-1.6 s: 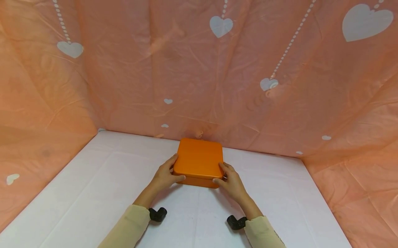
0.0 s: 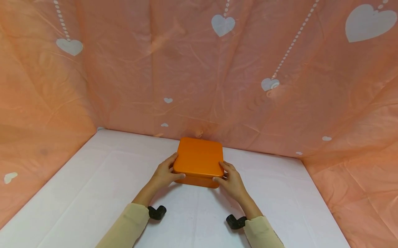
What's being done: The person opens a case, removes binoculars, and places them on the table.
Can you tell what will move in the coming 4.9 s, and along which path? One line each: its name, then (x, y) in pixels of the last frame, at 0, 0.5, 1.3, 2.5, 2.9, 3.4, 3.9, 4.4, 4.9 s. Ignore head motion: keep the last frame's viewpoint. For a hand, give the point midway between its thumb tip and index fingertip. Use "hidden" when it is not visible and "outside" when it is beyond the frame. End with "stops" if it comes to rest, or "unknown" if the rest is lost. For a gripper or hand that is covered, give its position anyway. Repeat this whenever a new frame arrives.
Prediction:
orange square lid: (199, 156) (199, 156) (199, 156) (199, 156) (200, 156) (200, 155) (201, 150) (199, 147) (191, 144)
right hand: (214, 169) (214, 169) (214, 168) (215, 168) (214, 168) (215, 166) (216, 163) (214, 159) (207, 157)

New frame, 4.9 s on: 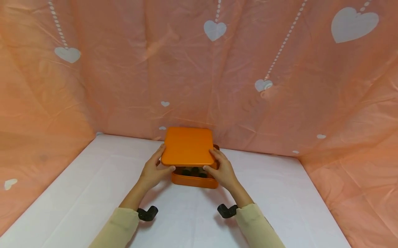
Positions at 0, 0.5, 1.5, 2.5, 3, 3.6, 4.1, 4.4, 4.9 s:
orange square lid: (188, 146) (178, 145) (159, 148) (141, 159) (137, 165) (135, 170) (135, 173) (135, 174) (135, 177)
left hand: (167, 155) (157, 155) (137, 160) (116, 170) (112, 177) (112, 182) (112, 184) (112, 185) (112, 188)
right hand: (204, 158) (195, 156) (176, 157) (160, 166) (155, 171) (153, 177) (153, 179) (152, 181) (152, 185)

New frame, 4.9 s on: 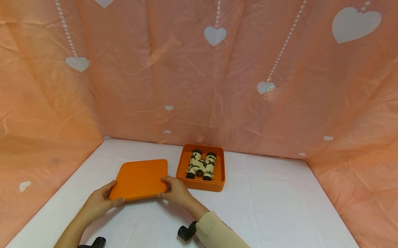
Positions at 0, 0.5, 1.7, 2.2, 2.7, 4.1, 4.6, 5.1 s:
left hand: (118, 190) (118, 192) (120, 193) (143, 172) (167, 169) (183, 167) stops
right hand: (157, 187) (158, 191) (156, 189) (175, 177) (196, 164) stops

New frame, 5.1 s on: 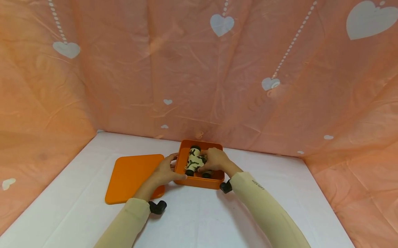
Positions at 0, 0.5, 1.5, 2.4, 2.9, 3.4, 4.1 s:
camouflage binoculars: (200, 161) (200, 158) (213, 152) (229, 155) (238, 158) (244, 163) (249, 171)
right hand: (196, 163) (197, 159) (209, 152) (225, 156) (235, 159) (242, 163) (245, 171)

